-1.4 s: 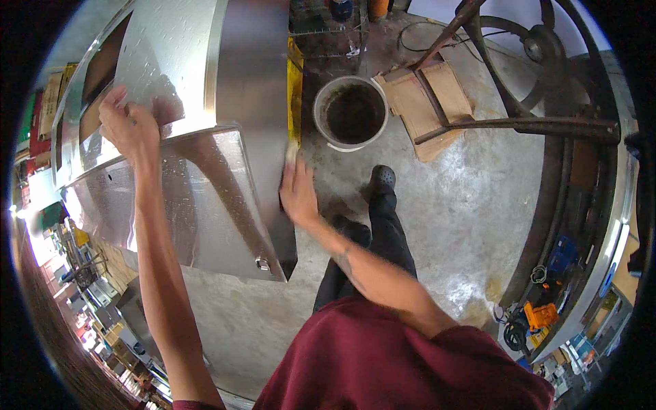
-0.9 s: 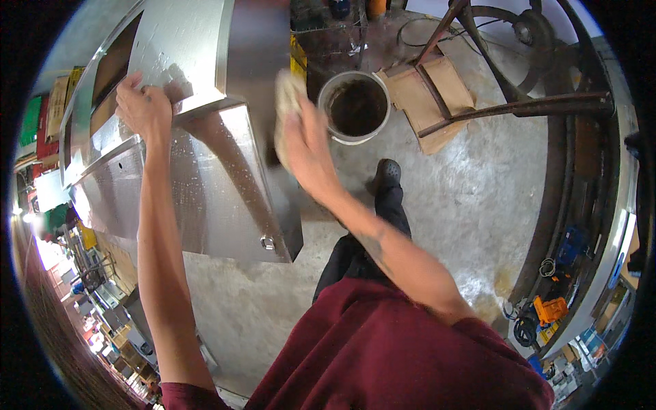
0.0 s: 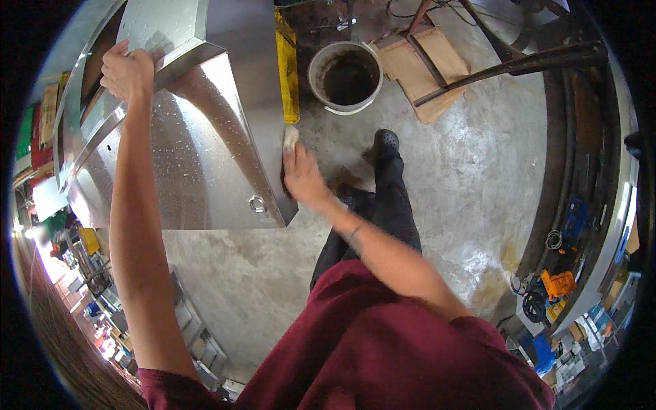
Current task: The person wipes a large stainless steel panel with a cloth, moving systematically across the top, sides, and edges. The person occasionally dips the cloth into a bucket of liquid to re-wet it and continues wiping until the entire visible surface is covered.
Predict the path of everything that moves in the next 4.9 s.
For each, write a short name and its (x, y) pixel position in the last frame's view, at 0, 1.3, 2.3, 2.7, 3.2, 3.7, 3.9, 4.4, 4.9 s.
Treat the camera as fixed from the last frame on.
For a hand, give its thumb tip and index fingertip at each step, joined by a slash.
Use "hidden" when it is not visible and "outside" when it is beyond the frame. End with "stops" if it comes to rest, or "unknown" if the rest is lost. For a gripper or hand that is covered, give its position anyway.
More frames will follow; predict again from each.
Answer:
beige cloth: (290, 140) (178, 38) outside outside outside hidden outside outside outside
left hand: (131, 53)/(121, 46) (215, 257)/(216, 255) (77, 121)/(75, 114) (88, 122)/(84, 110) (88, 118)/(87, 108) (87, 120)/(86, 109) (88, 115)/(87, 106) stops
right hand: (289, 152)/(294, 145) (185, 51)/(175, 38) (187, 9)/outside outside outside unknown

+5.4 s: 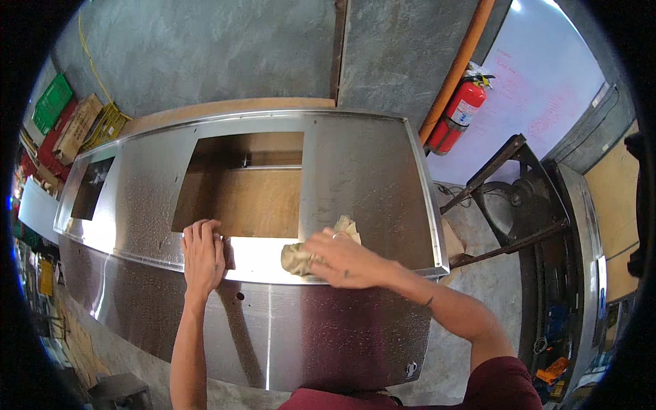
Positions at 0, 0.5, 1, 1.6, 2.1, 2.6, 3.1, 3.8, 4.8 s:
beige cloth: (313, 252) (342, 121) (333, 223) (386, 135) (377, 246) (343, 259) (140, 247) (271, 242) (270, 240)
left hand: (215, 237)/(215, 224) (210, 243)/(209, 230) (211, 241)/(210, 227) (213, 235)/(214, 220) (211, 235)/(209, 220) (210, 232)/(205, 218) (142, 231)/(142, 206) (140, 347)/(141, 340) (87, 234)/(88, 225)
right hand: (308, 265)/(308, 254) (336, 138)/(351, 123) (364, 237)/(344, 227) (396, 154)/(393, 143) (412, 261)/(402, 238) (353, 279)/(349, 262) (159, 273)/(149, 266) (275, 258)/(269, 239) (276, 260)/(278, 237)

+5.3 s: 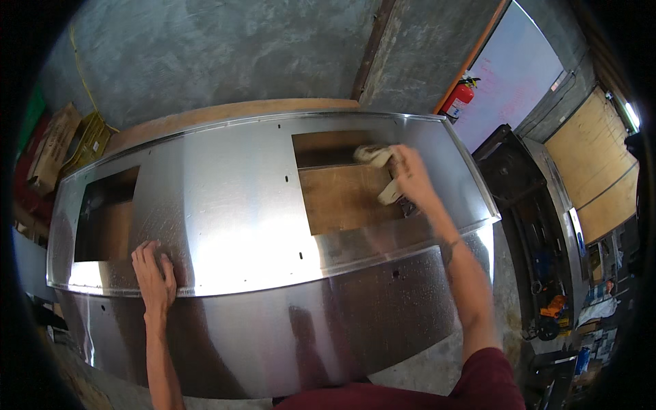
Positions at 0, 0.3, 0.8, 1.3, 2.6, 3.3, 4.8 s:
beige cloth: (381, 164) (409, 109) (292, 124) (257, 91) (240, 125) (284, 224) (265, 160)
left hand: (160, 258)/(155, 244) (166, 260)/(161, 247) (167, 264)/(161, 250) (169, 264)/(163, 250) (167, 266)/(165, 249) (171, 261)/(168, 245) (178, 264)/(170, 256)
right hand: (397, 163)/(393, 150) (419, 114)/(418, 102) (260, 140)/(265, 115) (265, 89)/(270, 80) (255, 140)/(243, 126) (288, 256)/(295, 242) (266, 172)/(271, 153)

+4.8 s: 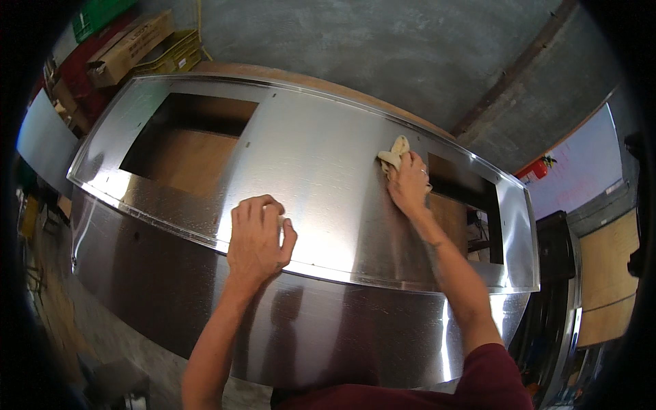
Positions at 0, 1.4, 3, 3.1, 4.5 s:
beige cloth: (397, 157) (300, 159) (397, 263) (365, 255) (472, 284)
left hand: (284, 223)/(278, 211) (209, 256)/(210, 248) (136, 171)/(138, 167) (133, 171)/(135, 167) (366, 262)/(369, 248)
right hand: (393, 168)/(405, 153) (289, 165)/(304, 155) (393, 277)/(411, 267) (354, 271)/(371, 259) (457, 289)/(476, 295)

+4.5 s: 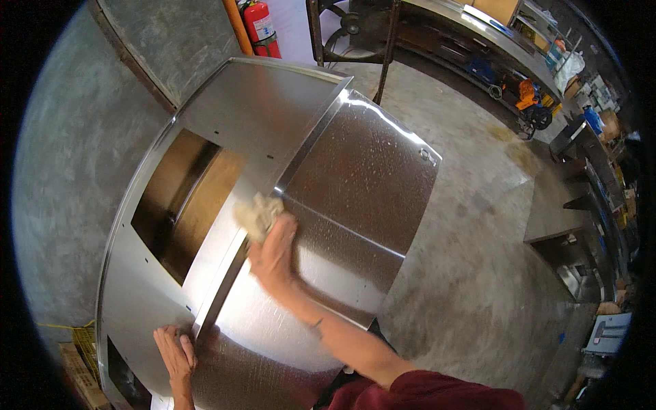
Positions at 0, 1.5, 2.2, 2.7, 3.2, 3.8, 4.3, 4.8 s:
beige cloth: (258, 214) (131, 325) (107, 306) (98, 216) (104, 310) (119, 329) (87, 300) (101, 376)
left hand: (183, 336)/(175, 328) outside outside outside outside outside outside outside
right hand: (255, 236)/(273, 213) (137, 332)/(129, 317) (115, 319)/(104, 301) (108, 229)/(101, 216) (113, 310)/(105, 306) (125, 325)/(115, 314) (98, 307)/(89, 297) (110, 379)/(100, 371)

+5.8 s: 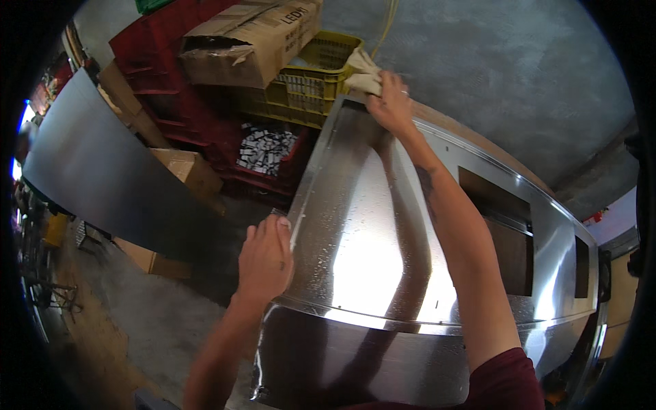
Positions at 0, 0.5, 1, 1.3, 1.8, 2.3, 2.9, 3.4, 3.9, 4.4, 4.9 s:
beige cloth: (364, 74) (299, 180) (291, 309) (375, 333) (448, 171) (346, 114) (329, 208) (340, 278) (424, 147) (424, 245) (374, 115)
left hand: (283, 226)/(283, 227) (244, 219)/(244, 221) (211, 195)/(218, 194) (212, 217)/(212, 215) (244, 227)/(244, 233) (274, 236)/(273, 232) (258, 240)/(262, 233) (264, 238)/(266, 233) (268, 234)/(271, 228) (270, 237)/(270, 232) (274, 237)/(274, 235)
right hand: (367, 101)/(372, 80) (310, 204)/(298, 170) (326, 327)/(292, 310) (406, 344)/(379, 328) (475, 193)/(463, 171) (352, 137)/(354, 118) (356, 207)/(339, 198) (376, 280)/(350, 259) (440, 171)/(427, 147) (453, 245)/(443, 215) (373, 134)/(383, 110)

